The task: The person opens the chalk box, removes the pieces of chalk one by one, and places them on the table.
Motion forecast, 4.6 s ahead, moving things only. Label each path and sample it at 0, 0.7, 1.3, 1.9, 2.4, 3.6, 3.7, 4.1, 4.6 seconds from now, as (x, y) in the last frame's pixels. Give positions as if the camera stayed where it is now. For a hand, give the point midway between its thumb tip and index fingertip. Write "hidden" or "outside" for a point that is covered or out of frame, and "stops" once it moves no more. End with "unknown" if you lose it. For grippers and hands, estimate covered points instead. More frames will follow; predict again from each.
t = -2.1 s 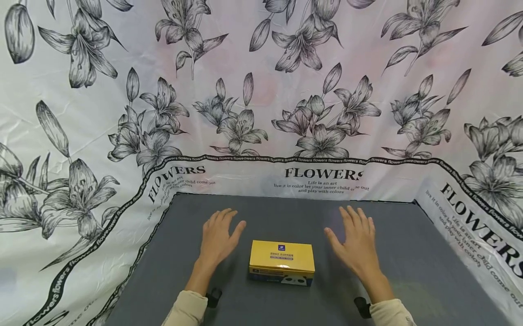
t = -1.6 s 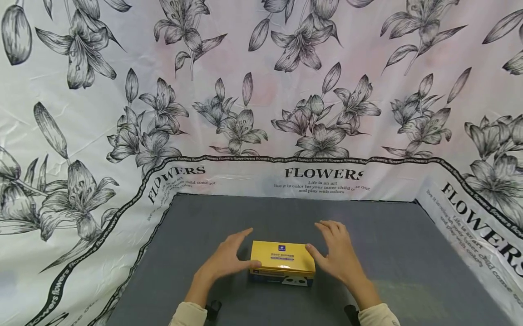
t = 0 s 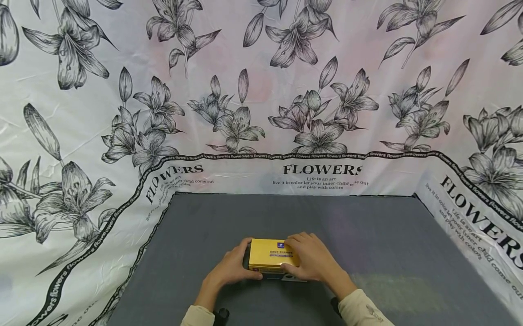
right hand: (286, 253) (283, 252) (283, 256) (285, 255) (286, 253) (293, 250) (296, 250) (307, 256) (312, 258)

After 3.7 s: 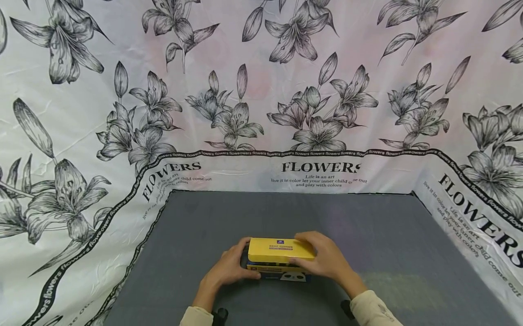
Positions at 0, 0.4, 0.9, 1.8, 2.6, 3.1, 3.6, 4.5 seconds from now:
left hand: (262, 254) (262, 254) (260, 253) (261, 253) (260, 254) (261, 253) (261, 253) (274, 242)
right hand: (295, 248) (306, 255) (311, 257) (306, 243) (299, 236) (299, 236) (300, 236) (294, 244)

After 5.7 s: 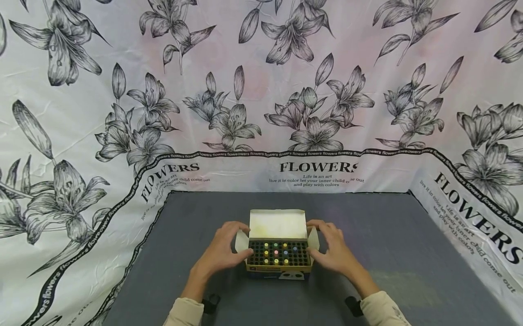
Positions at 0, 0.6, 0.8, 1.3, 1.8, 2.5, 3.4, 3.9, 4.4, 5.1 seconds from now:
left hand: (255, 239) (246, 242) (244, 245) (245, 249) (248, 250) (246, 250) (246, 250) (246, 250) (243, 250) (259, 245)
right hand: (311, 235) (326, 242) (325, 244) (321, 250) (315, 251) (311, 253) (308, 252) (308, 252) (312, 249) (297, 246)

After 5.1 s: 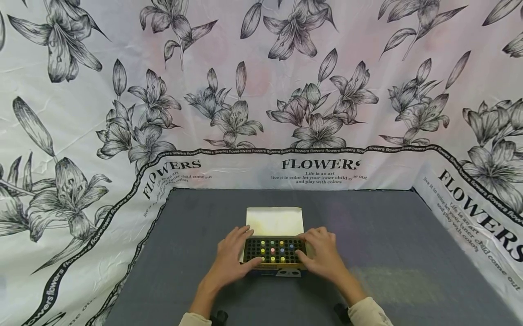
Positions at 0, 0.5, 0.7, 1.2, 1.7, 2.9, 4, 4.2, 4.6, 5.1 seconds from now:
dark blue chalk stick: (292, 247) (292, 247) (292, 247) (292, 246) (292, 245) (302, 237) (350, 246) (351, 252) (349, 262) (346, 270)
right hand: (299, 244) (295, 246) (294, 246) (294, 246) (294, 244) (306, 230) (352, 234) (352, 240) (348, 253) (345, 262)

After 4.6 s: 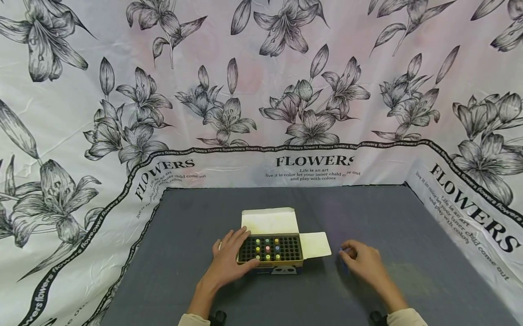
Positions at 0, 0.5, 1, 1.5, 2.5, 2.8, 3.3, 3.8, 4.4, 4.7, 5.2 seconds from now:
dark blue chalk stick: (343, 258) (340, 266) (338, 266) (341, 272) stops
light blue chalk stick: (277, 248) (277, 248) (277, 248) (277, 248) (277, 248) (277, 248) (277, 248) (277, 248) (278, 244) (281, 240) (299, 234)
right hand: (342, 249) (340, 258) (339, 259) (341, 248) (290, 242) (284, 246) (282, 249) (281, 248) (282, 241) (285, 236) (306, 227)

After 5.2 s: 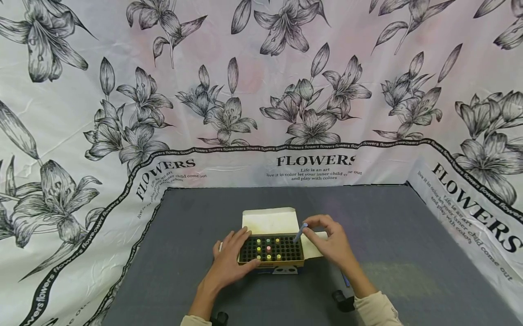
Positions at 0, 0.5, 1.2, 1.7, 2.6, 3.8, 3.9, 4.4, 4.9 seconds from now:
light blue chalk stick: (300, 234) (334, 232) (354, 253) (352, 266) (351, 274) (346, 271) stops
right hand: (307, 227) (341, 222) (356, 241) (351, 254) (349, 259) (336, 226) (330, 227) (303, 235) (285, 249)

